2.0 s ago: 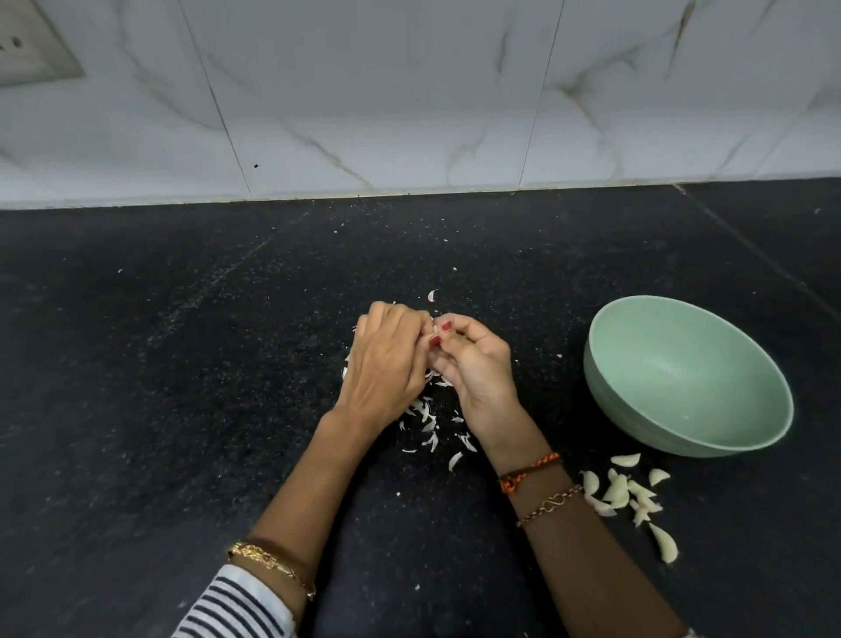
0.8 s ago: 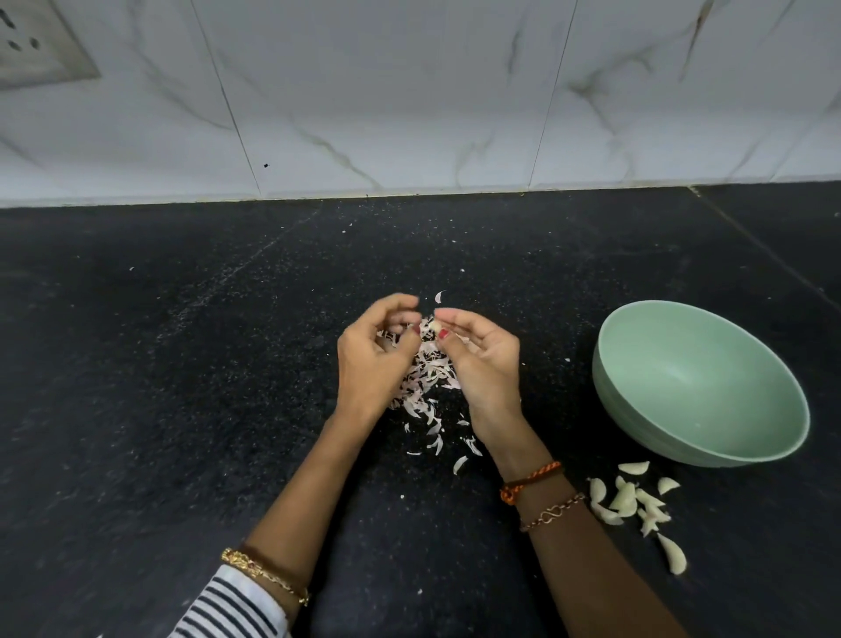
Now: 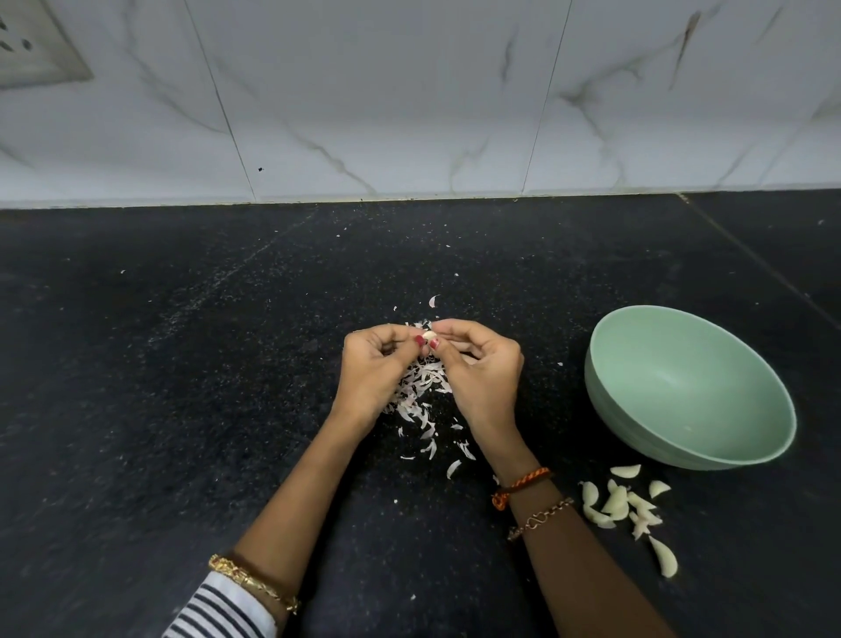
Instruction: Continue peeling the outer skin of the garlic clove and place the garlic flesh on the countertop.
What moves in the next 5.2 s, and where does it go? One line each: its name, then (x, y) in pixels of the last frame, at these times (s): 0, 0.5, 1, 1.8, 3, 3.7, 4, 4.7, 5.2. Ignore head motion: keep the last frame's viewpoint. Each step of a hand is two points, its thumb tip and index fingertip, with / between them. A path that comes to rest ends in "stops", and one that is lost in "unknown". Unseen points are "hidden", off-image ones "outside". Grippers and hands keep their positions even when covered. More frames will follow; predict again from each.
single garlic clove: (428, 337) (436, 326) (435, 332) (431, 345) (436, 334) (441, 341) (445, 341) (404, 311) (427, 335)
left hand: (421, 339)/(433, 335) (421, 334)/(430, 335) (424, 336)/(430, 323) (427, 351)/(430, 357) (436, 331)/(437, 330) (443, 335)/(445, 330) (443, 340)/(449, 323) (397, 311)/(410, 315) (418, 325)/(429, 348)
right hand: (432, 338)/(430, 323) (436, 334)/(438, 315) (444, 334)/(438, 314) (443, 334)/(437, 329) (439, 336)/(442, 327) (443, 326)/(455, 306) (448, 324)/(453, 307) (459, 341)/(445, 301) (434, 330)/(433, 324)

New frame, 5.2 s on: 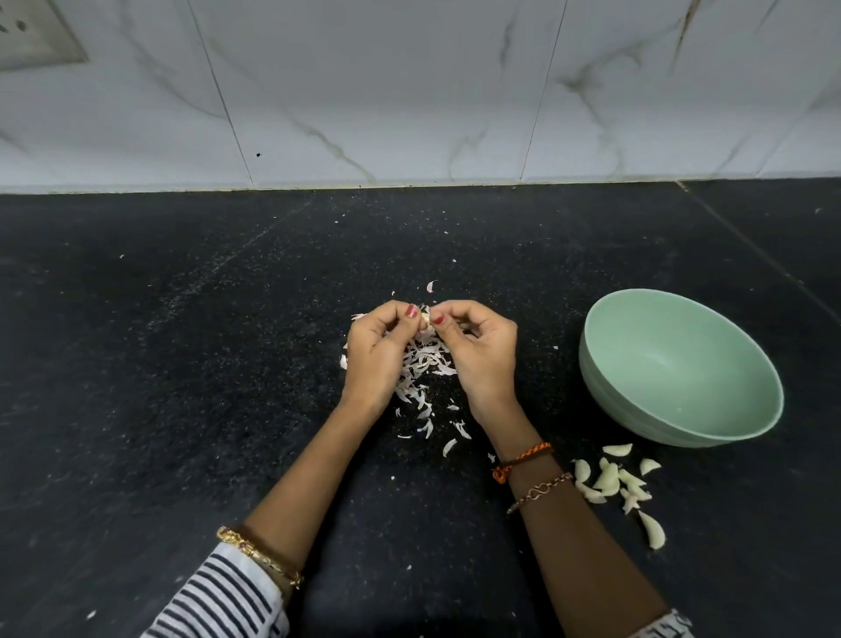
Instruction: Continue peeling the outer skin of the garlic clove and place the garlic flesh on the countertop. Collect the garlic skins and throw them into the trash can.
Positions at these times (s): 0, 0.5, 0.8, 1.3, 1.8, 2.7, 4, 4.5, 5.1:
single garlic clove: (424, 317) (443, 326) (494, 393) hidden hidden hidden hidden hidden hidden
pile of garlic skins: (419, 359) (419, 359) (419, 359) (419, 359) (419, 359) (419, 359) (419, 359) (343, 336) (376, 361)
left hand: (415, 308)/(426, 330) (400, 326)/(409, 317) (424, 359)/(436, 339) (419, 372)/(435, 362) (423, 352)/(431, 355) (372, 317)/(383, 302) (307, 306)/(318, 291) (301, 302)/(308, 290) (314, 324)/(321, 309)
right hand: (431, 313)/(430, 306) (448, 324)/(442, 315) (472, 381)/(480, 377) (598, 458)/(627, 447) (487, 435)/(485, 428) (434, 283)/(420, 268) (393, 410)/(480, 350) (346, 340)/(348, 319) (373, 357)/(368, 323)

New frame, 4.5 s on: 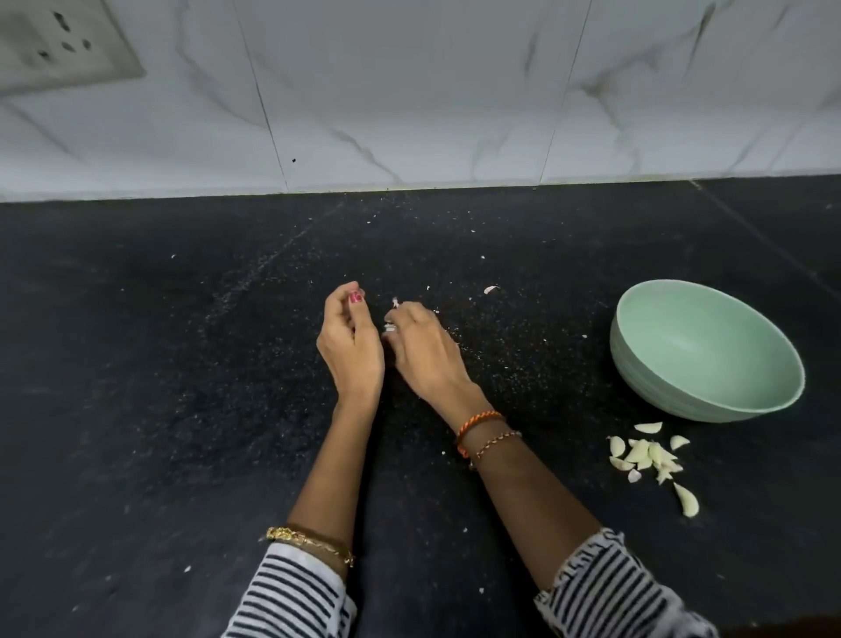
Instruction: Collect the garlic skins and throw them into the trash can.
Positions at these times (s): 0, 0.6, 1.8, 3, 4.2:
pile of garlic skins: (392, 325) (420, 348) (438, 362) stops
left hand: (351, 295)/(356, 284) (367, 314)/(370, 301) (454, 385)/(480, 374) (541, 419)/(545, 395) (552, 419)/(550, 395)
right hand: (389, 330)/(388, 312) (416, 346)/(410, 315) (629, 454)/(612, 422) (610, 422)/(611, 411) (614, 435)/(630, 433)

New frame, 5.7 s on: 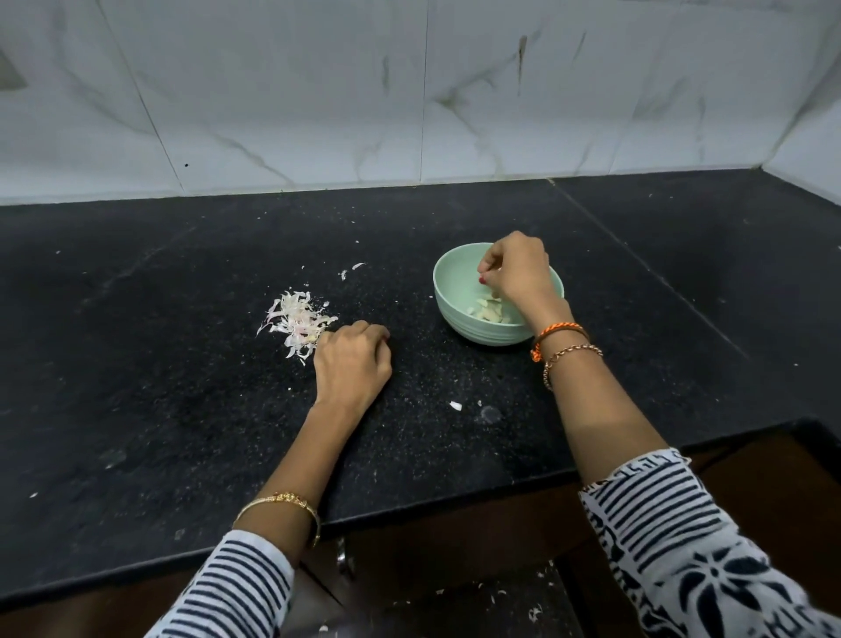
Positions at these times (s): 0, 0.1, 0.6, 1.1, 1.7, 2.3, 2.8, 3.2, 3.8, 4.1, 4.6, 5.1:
pile of garlic skins: (297, 322) (297, 322) (297, 322) (297, 322) (297, 322) (297, 322) (297, 322) (292, 335) (288, 347) (282, 362) (267, 325) (310, 335)
left hand: (376, 351)/(381, 346) (376, 349)/(381, 345) (364, 335)/(374, 322) (271, 306)/(253, 292) (241, 267)/(246, 263) (218, 254)/(242, 257) (205, 258)/(221, 259) (243, 288)/(277, 302) (263, 319)/(287, 320) (172, 322)/(212, 315) (139, 325)/(185, 322) (157, 336)/(191, 327)
right hand: (487, 273)/(482, 274) (477, 271)/(486, 271) (529, 248)/(501, 227) (377, 415)/(440, 343) (351, 275)/(412, 255) (347, 221)/(363, 224) (266, 252)/(273, 245) (288, 309)/(277, 306) (276, 356)/(289, 316) (274, 414)/(329, 323) (249, 315)/(268, 302) (263, 327)/(280, 351)

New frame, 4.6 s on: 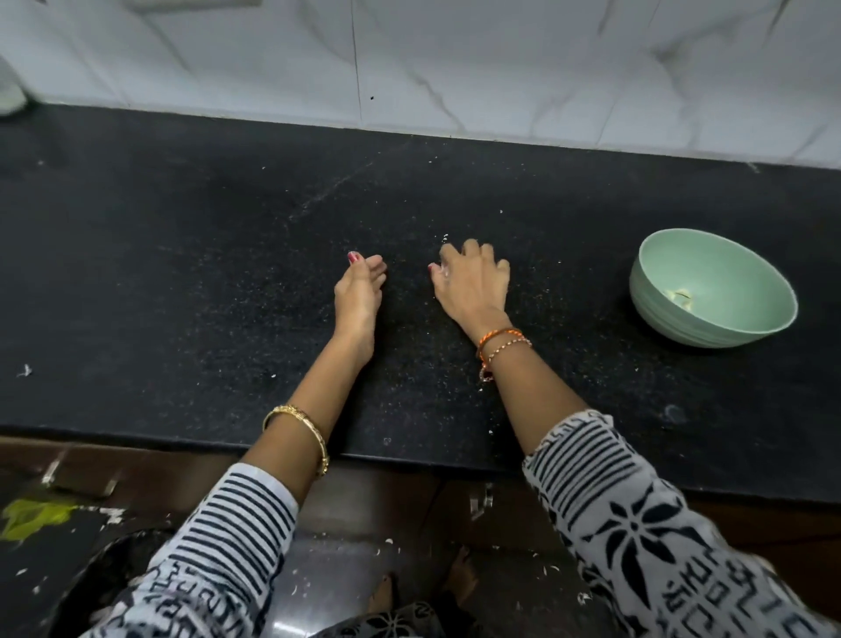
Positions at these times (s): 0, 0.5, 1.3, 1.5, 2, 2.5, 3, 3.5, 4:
pile of garlic skins: (445, 272) (489, 291) (577, 329) (578, 326) (579, 328) (575, 332) (574, 325) (579, 337) (580, 341)
small bunch of garlic skin scraps: hidden hidden (472, 311) (486, 315) (482, 308) (482, 308) (482, 308) (475, 318) (492, 309)
left hand: (354, 251)/(380, 255) (366, 264)/(387, 261) (481, 235)/(475, 237) (494, 270)/(510, 278) (528, 251)/(530, 264) (468, 172)/(494, 192) (511, 221)/(520, 251) (473, 336)/(484, 293) (519, 316)/(506, 291)
right hand: (436, 260)/(449, 250) (446, 274)/(462, 300) (596, 270)/(601, 313) (590, 270)/(600, 306) (590, 271)/(601, 307) (584, 273)/(597, 307) (575, 268)/(593, 301) (586, 279)/(598, 314) (591, 281)/(599, 320)

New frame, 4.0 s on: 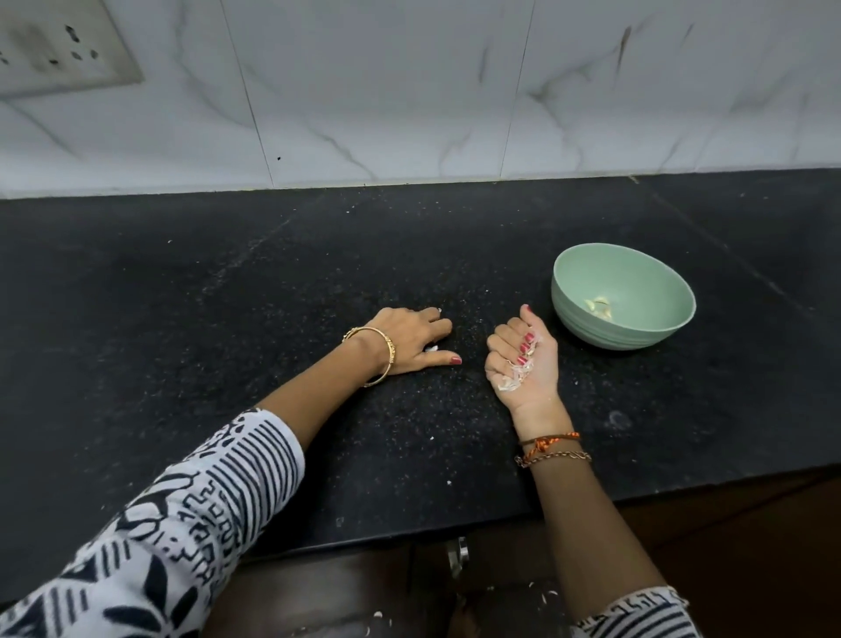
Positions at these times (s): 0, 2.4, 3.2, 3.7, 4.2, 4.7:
pile of garlic skins: (519, 367) outside outside stops
left hand: (459, 352)/(442, 328) outside outside outside outside outside
right hand: (517, 306)/(531, 344) outside outside outside outside outside

